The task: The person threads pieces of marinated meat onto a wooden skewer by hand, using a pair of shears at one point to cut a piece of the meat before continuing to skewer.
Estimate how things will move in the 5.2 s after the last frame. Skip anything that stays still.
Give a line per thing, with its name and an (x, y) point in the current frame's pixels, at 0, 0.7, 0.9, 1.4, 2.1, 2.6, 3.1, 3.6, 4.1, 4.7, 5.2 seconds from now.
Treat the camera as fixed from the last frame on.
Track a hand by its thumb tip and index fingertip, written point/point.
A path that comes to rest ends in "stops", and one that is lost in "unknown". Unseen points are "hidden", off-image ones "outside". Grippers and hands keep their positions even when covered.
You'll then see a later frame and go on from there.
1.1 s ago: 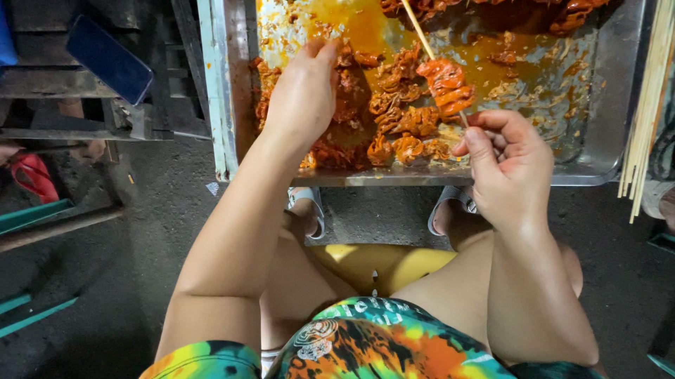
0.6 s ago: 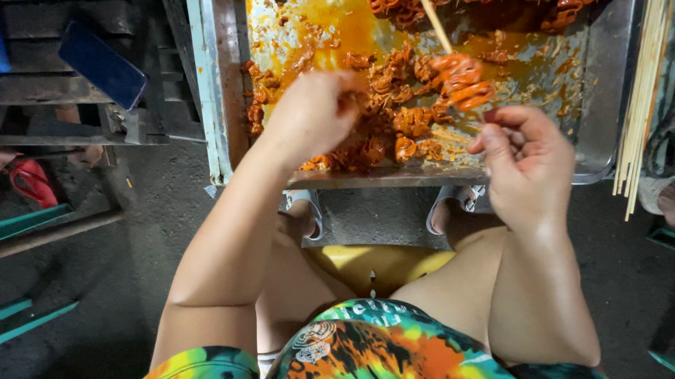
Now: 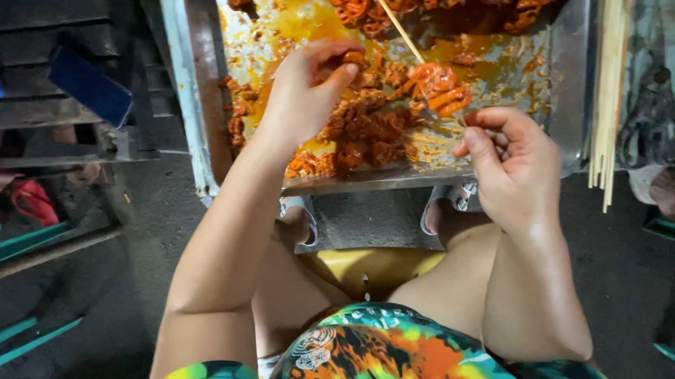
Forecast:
wooden skewer with meat: (432, 78) (382, 119) (380, 120) (382, 118) (384, 117) (389, 113) (405, 80) (406, 90) (426, 69) (413, 81) (404, 95)
marinated meat piece: (354, 61) (272, 46) (278, 43) (304, 57) (307, 65) (354, 90) (393, 66) (394, 76) (414, 54) (402, 67) (392, 82)
marinated meat piece: hidden hidden hidden hidden hidden hidden hidden hidden hidden (321, 64) (305, 59)
left hand: (351, 67)/(355, 47) (271, 63)/(278, 23) (280, 64)/(279, 21) (289, 56)/(290, 37) (289, 60)/(290, 50) (329, 99)/(354, 64) (332, 137)/(334, 114) (305, 84)/(315, 69) (368, 132)/(375, 118) (313, 71)/(319, 46) (315, 75)/(304, 37)
right hand: (469, 132)/(469, 122) (434, 156)/(429, 139) (430, 155)/(425, 138) (433, 153)/(428, 136) (432, 153)/(429, 136) (431, 155)/(428, 136) (455, 139)/(454, 121) (458, 144)/(455, 127) (474, 132)/(476, 117) (469, 138)/(466, 122) (461, 143)/(458, 128)

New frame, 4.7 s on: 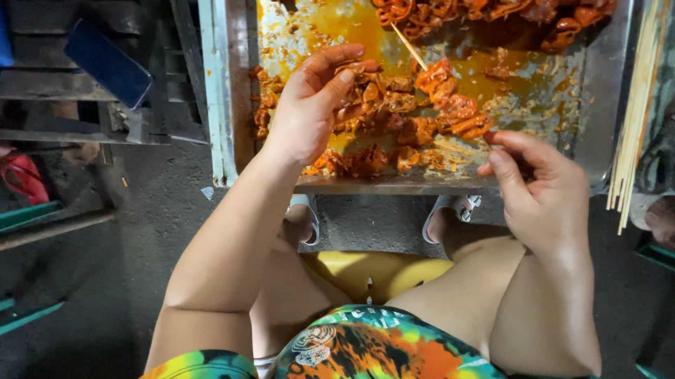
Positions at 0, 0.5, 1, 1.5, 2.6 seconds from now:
wooden skewer with meat: (445, 95) (435, 107) (444, 99) (448, 100) (419, 125)
marinated meat piece: (437, 80) (425, 93) (434, 83) (438, 84) (405, 115)
marinated meat piece: (359, 68) (343, 61) hidden hidden hidden
left hand: (350, 74)/(358, 51) (352, 78)/(345, 40) (403, 132)/(404, 111) (399, 129)/(404, 119) (346, 71)/(349, 60)
right hand: (495, 156)/(494, 140) (487, 160)/(486, 144) (493, 155)/(493, 139) (495, 156)/(495, 140) (476, 169)/(472, 154)

